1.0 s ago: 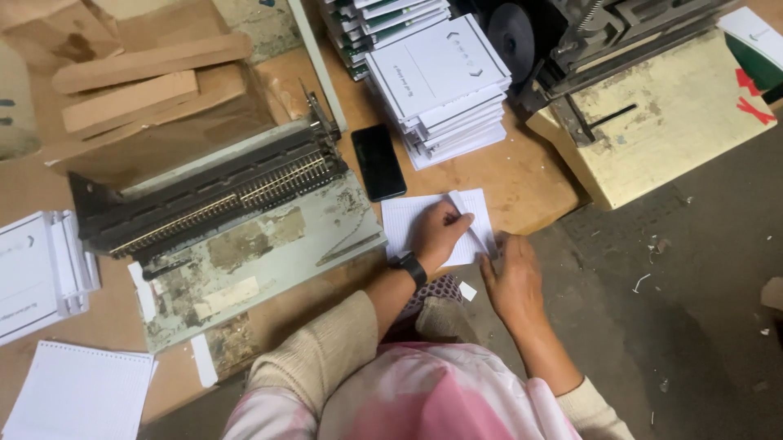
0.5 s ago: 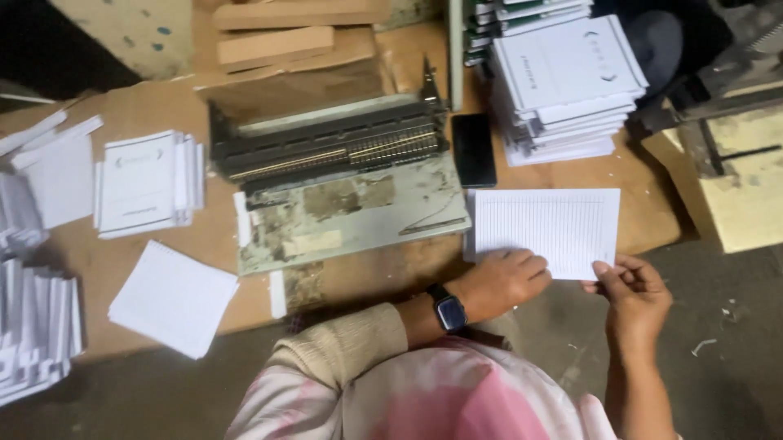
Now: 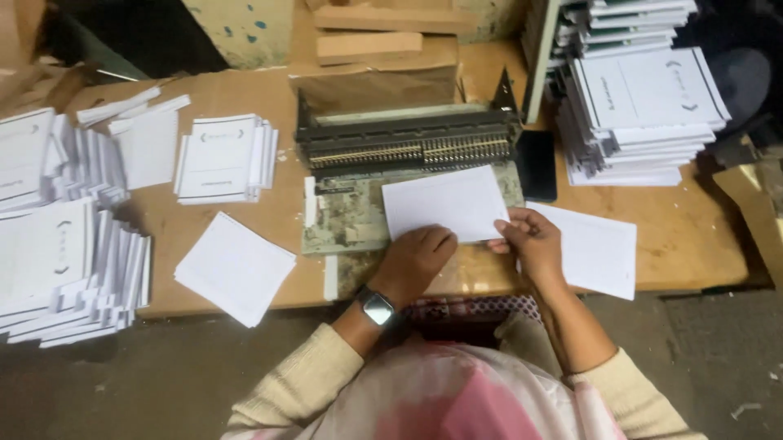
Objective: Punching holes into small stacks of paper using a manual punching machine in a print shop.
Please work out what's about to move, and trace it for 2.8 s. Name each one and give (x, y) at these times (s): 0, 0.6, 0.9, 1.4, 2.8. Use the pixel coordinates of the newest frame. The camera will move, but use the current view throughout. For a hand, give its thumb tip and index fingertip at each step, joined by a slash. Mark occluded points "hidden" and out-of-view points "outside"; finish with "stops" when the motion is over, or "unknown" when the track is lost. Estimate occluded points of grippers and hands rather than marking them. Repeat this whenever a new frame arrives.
small stack of lined paper: (445, 208) (418, 203) (415, 192) (375, 194) (369, 193)
punching machine lever: (542, 56) (542, 56) (542, 56) (542, 56) (553, 200)
left hand: (450, 247)/(454, 243) (421, 232)/(427, 228) (410, 214)/(416, 206) (394, 218)/(397, 204) (375, 220)/(375, 208)
right hand: (499, 223)/(505, 213) (471, 216)/(479, 203) (464, 193)/(473, 184) (423, 189)/(429, 179) (560, 282)/(587, 266)

